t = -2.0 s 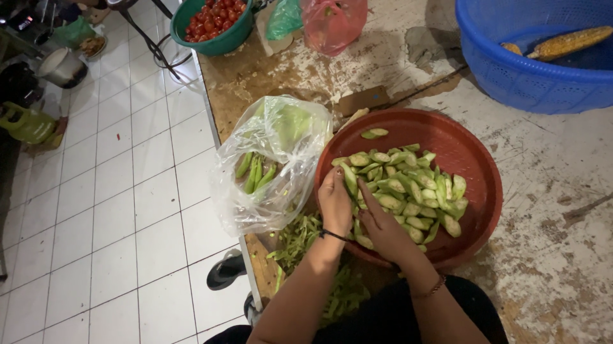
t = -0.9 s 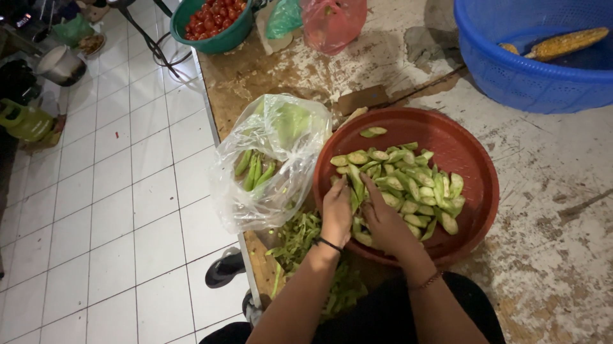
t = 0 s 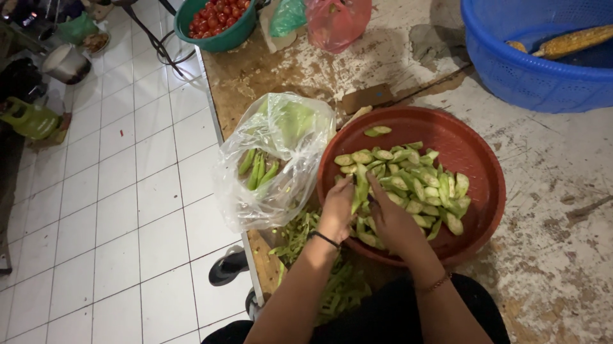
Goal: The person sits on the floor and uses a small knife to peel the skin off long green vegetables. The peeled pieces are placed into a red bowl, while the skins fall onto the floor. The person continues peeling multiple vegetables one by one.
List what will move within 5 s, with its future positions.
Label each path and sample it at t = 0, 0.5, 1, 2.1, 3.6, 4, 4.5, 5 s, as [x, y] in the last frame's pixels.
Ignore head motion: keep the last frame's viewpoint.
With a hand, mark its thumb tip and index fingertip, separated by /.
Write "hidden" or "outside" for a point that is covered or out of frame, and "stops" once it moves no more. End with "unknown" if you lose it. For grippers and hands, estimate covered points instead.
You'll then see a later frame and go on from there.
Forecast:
small knife with black and yellow handle: [370, 194] [385, 192] hidden [361, 192] [401, 238] [403, 229] [415, 225] [422, 224]
short peeled green vegetable: [360, 189] [373, 195] hidden hidden hidden hidden hidden hidden
left hand: [349, 183]/[356, 177] [364, 186]/[371, 178] [350, 181]/[358, 174] [348, 177]/[354, 166] [373, 174]/[367, 166] [402, 199]/[402, 161] [393, 181]/[383, 162] [285, 168]/[285, 162]
right hand: [371, 207]/[370, 173] [382, 197]/[377, 174] [395, 193]/[405, 165] [368, 203]/[367, 174] [397, 195]/[417, 168] [404, 201]/[415, 173] [419, 198]/[408, 188] [413, 218]/[409, 215]

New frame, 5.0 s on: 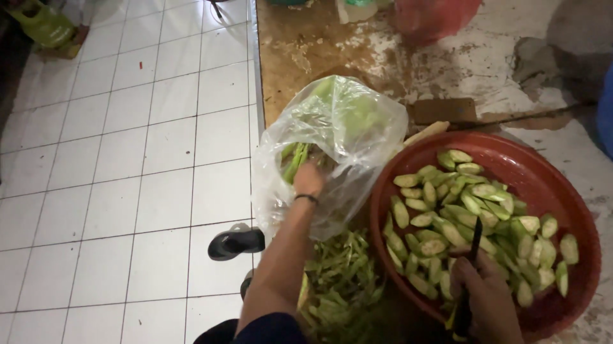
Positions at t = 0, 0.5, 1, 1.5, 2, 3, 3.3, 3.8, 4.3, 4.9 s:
small knife with black and yellow handle: [469, 272] [470, 277] [445, 274] [367, 306] [358, 297] [343, 283] [343, 286] [344, 286] [346, 283] hidden
long green vegetable: hidden hidden [324, 199] [326, 315] [324, 308] [335, 322] [337, 320] [338, 320] [338, 314] [338, 314]
left hand: [322, 161]/[323, 154] [346, 147]/[344, 149] [311, 206]/[304, 199] [291, 315]/[256, 290] [304, 272]/[314, 258] [343, 282]/[354, 272] [346, 286]/[358, 279] [349, 289]/[359, 280] [350, 289]/[359, 282] [351, 284]/[357, 282]
right hand: [460, 263]/[454, 256] [460, 266]/[453, 257] [428, 251]/[428, 241] [355, 328]/[347, 293] [357, 334]/[347, 298] [361, 296]/[343, 266] [359, 302]/[343, 271] [353, 298]/[346, 274] [358, 299]/[348, 271] [359, 285]/[357, 273]

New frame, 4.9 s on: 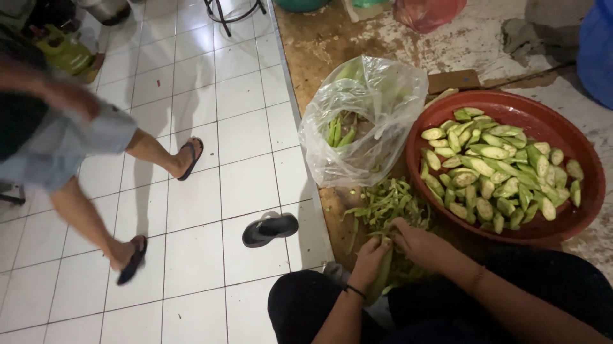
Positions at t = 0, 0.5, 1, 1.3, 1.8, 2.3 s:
small knife with black and yellow handle: hidden hidden [380, 235] [381, 262] [389, 253] [387, 253]
long green vegetable: [381, 268] [369, 259] [334, 226] [341, 220] [348, 226] [347, 228]
left hand: [390, 239]/[395, 238] [346, 226]/[358, 220] [311, 214]/[329, 209] [318, 202]/[332, 203] [332, 212]/[346, 213] [333, 212]/[345, 213]
right hand: [397, 239]/[393, 230] [384, 254]/[381, 236] [387, 247]/[377, 232] [383, 271]/[380, 244] [390, 265]/[390, 241] [389, 264]/[389, 243]

